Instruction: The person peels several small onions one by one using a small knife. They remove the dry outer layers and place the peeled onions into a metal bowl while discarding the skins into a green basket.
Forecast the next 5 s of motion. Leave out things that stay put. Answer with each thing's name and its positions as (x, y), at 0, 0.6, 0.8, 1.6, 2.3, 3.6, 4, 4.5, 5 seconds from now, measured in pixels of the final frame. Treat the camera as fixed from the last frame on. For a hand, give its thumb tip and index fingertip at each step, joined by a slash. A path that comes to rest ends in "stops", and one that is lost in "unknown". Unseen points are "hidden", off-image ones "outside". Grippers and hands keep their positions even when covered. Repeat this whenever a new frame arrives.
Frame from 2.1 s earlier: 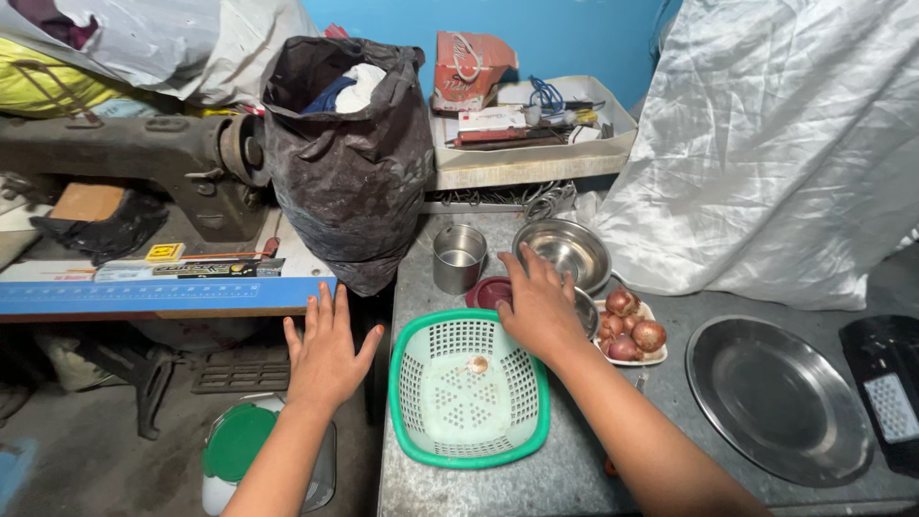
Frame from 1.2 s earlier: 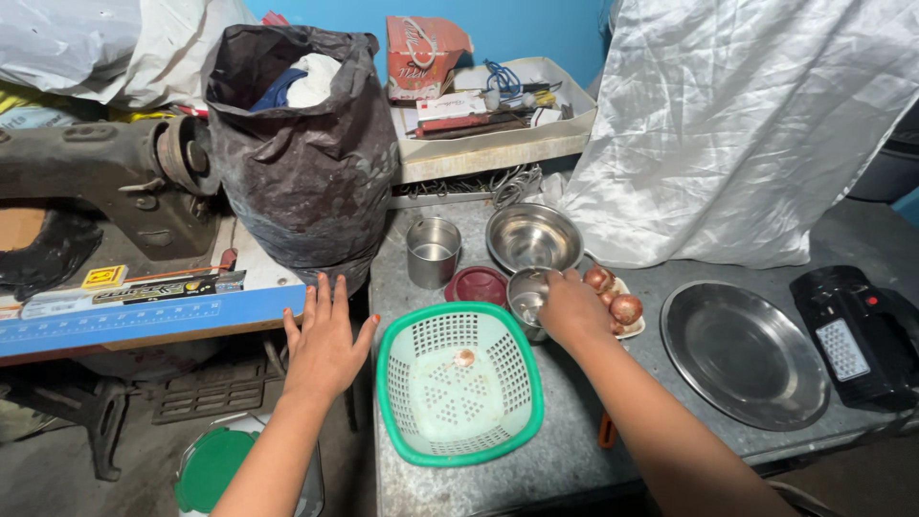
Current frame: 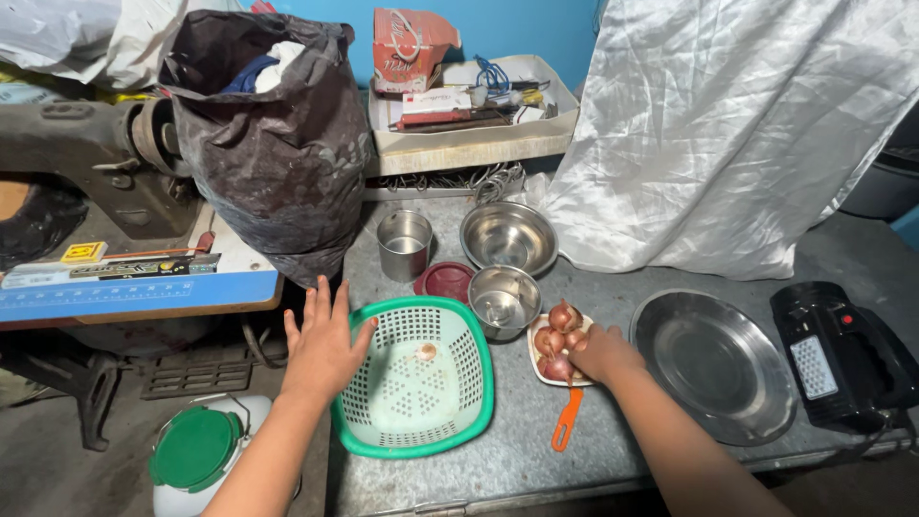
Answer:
small red onion: (579, 340) (481, 314) (447, 316) (390, 325) (393, 311) (369, 358) (371, 344) (389, 328) (381, 309)
small knife with orange handle: (572, 405) (572, 405) (572, 405) (568, 418) (632, 263) (349, 339) (361, 333) (366, 318) (370, 316)
left hand: (373, 322)/(342, 283) (442, 304)/(456, 306) (434, 314)/(444, 316) (376, 299)/(393, 318) (373, 285)/(394, 305) (379, 332)/(390, 352) (375, 320)/(382, 341) (386, 312)/(395, 325) (384, 298)/(382, 305)
right hand: (572, 349)/(590, 333) (474, 330)/(485, 316) (438, 343)/(439, 295) (554, 417)/(568, 412) (612, 278)/(611, 283) (374, 383)/(400, 331) (375, 365)/(401, 337) (376, 346)/(400, 332) (391, 326)/(410, 335)

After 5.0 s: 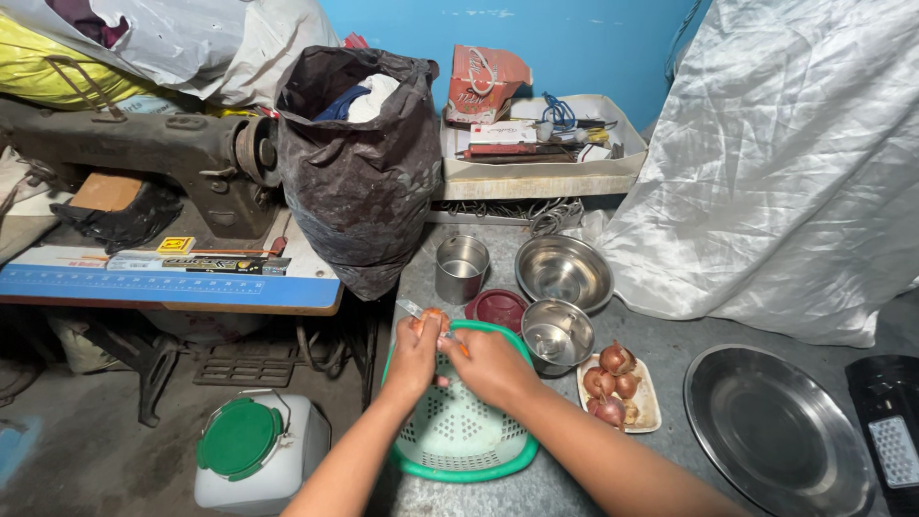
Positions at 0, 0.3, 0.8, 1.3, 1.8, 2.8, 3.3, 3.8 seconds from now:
small red onion: (434, 323) (435, 320) (437, 324) (432, 333) (429, 355) (405, 334) (432, 330) (445, 337)
small knife with orange handle: (438, 327) (449, 315) (446, 315) (459, 350) (453, 329) (460, 328) (442, 307) (453, 311)
left hand: (434, 313)/(429, 320) (415, 316)/(436, 310) (432, 330)/(428, 307) (433, 331)/(435, 321) (431, 333)/(435, 352) (399, 310)/(420, 314) (437, 308)/(443, 320) (447, 309)/(444, 327)
right hand: (439, 341)/(454, 352) (440, 320)/(443, 341) (446, 318)/(441, 349) (448, 318)/(476, 360) (443, 327)/(453, 324) (452, 332)/(478, 351) (410, 348)/(448, 321) (425, 347)/(461, 324)

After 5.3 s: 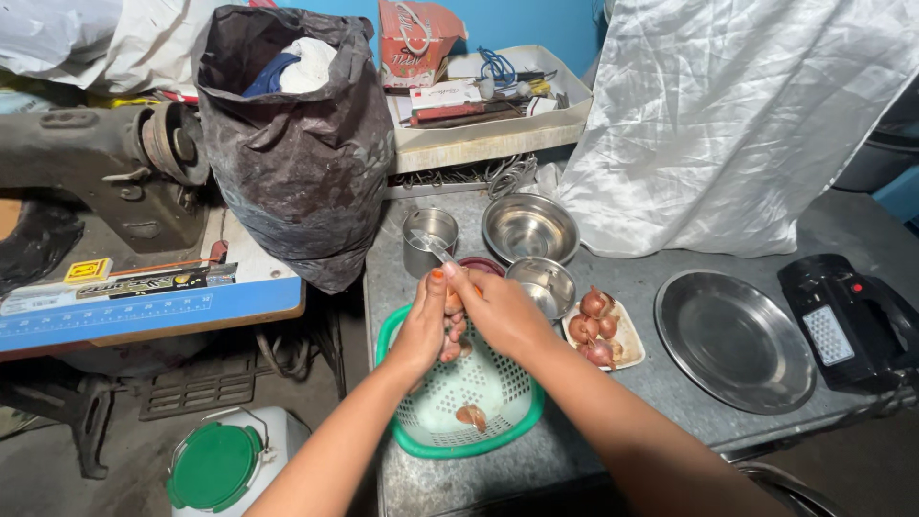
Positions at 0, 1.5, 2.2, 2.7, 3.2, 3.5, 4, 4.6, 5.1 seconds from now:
small red onion: (449, 299) (449, 285) (444, 296) (430, 300) (415, 331) (430, 347) (421, 323) (423, 334) (417, 332)
small knife with orange handle: (448, 261) (447, 254) (438, 265) (442, 293) (465, 296) (472, 293) (458, 298) (434, 318) (432, 316)
left hand: (436, 271)/(458, 282) (440, 272)/(458, 267) (431, 275)/(453, 282) (423, 275)/(456, 298) (427, 351)/(439, 308) (432, 369)/(465, 319) (418, 298)/(440, 315) (424, 298)/(445, 338) (420, 294)/(434, 322)
right hand: (453, 270)/(458, 292) (455, 258)/(450, 311) (452, 275)/(453, 316) (445, 292)/(451, 325) (474, 306)/(483, 315) (459, 324)/(468, 312) (448, 332)/(457, 318) (427, 358)/(461, 336) (426, 331)/(442, 350)

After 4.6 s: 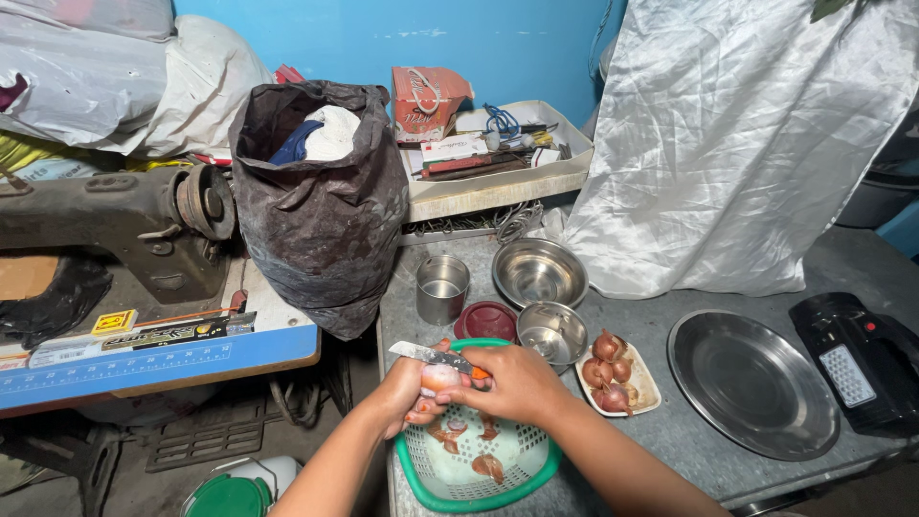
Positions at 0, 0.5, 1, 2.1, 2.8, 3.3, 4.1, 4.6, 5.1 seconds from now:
small red onion: (439, 376) (434, 375) (433, 351) (417, 375) (449, 377) (447, 367) (430, 361) (436, 374) (441, 359)
small knife with orange handle: (451, 360) (450, 359) (448, 340) (463, 358) (464, 359) (464, 352) (463, 366) (454, 350) (449, 346)
left hand: (441, 341)/(462, 380) (437, 336)/(451, 364) (431, 320)/(449, 340) (417, 359)/(435, 369) (443, 373)/(457, 379) (438, 353)/(456, 358) (416, 342)/(427, 355) (431, 361)/(448, 366) (429, 343)/(437, 338)
right hand: (445, 401)/(478, 378) (444, 373)/(459, 392) (445, 348)/(453, 355) (468, 387)/(481, 371) (469, 393)/(482, 361) (469, 373)/(476, 365) (480, 381)/(485, 374) (457, 368)/(474, 363) (450, 360)/(455, 375)

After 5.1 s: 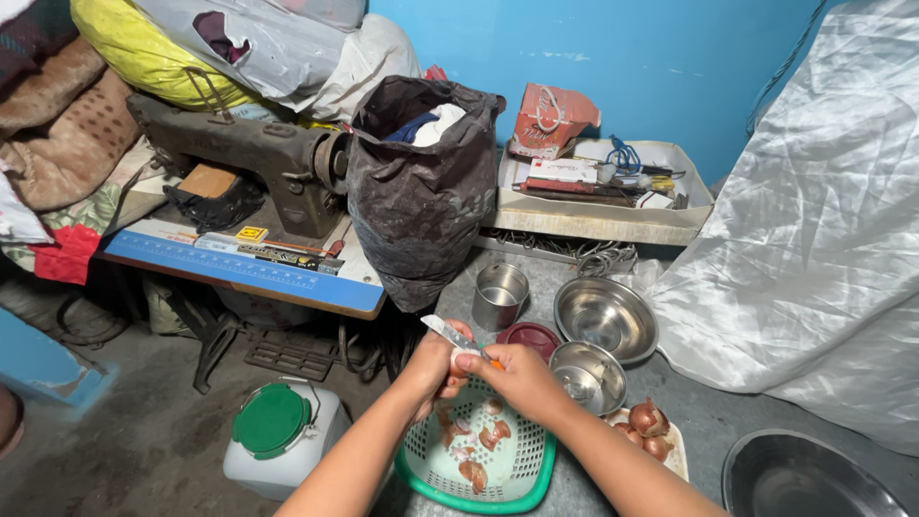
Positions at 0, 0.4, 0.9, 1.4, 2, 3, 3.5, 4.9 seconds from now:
small red onion: (462, 359) (463, 353) (446, 380) (460, 373) (462, 366) (456, 380) (458, 362) (457, 370)
small knife with orange handle: (470, 348) (485, 334) (496, 358) (482, 361) (472, 358) (486, 367) (477, 347) (473, 356)
left hand: (457, 340)/(466, 338) (462, 330)/(477, 339) (446, 363)/(459, 369) (453, 358)/(469, 375) (458, 347)/(477, 356) (453, 358)/(478, 375) (456, 349)/(461, 358) (453, 355)/(475, 355)
right hand: (463, 360)/(467, 377) (479, 343)/(488, 346) (492, 398)/(493, 385) (471, 386)/(486, 379) (470, 373)/(472, 373) (496, 369)/(508, 384) (464, 367)/(486, 366) (465, 368)/(478, 394)

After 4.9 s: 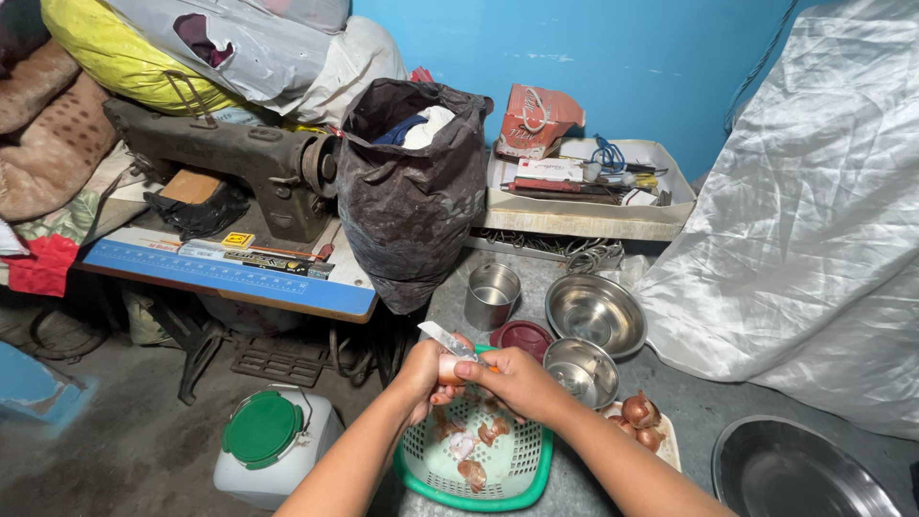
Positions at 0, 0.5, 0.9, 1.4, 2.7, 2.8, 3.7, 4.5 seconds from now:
small red onion: (452, 369) (443, 355) (449, 364) (451, 359) (455, 370) (455, 371) (444, 348) (503, 309)
small knife with orange handle: (468, 355) (446, 401) (474, 354) (465, 353) (473, 351) (471, 351) (490, 358) (521, 307)
left hand: (448, 354)/(470, 354) (446, 342)/(452, 342) (447, 350)/(465, 358) (451, 341)/(462, 344) (456, 354)/(466, 359) (461, 356)/(471, 362) (441, 328)/(456, 341) (502, 293)/(512, 313)
right hand: (461, 367)/(474, 392) (448, 415)/(456, 417) (465, 376)/(484, 371) (459, 368)/(463, 365) (457, 376)/(469, 378) (455, 372)/(463, 380) (479, 378)/(491, 395) (486, 323)/(524, 320)

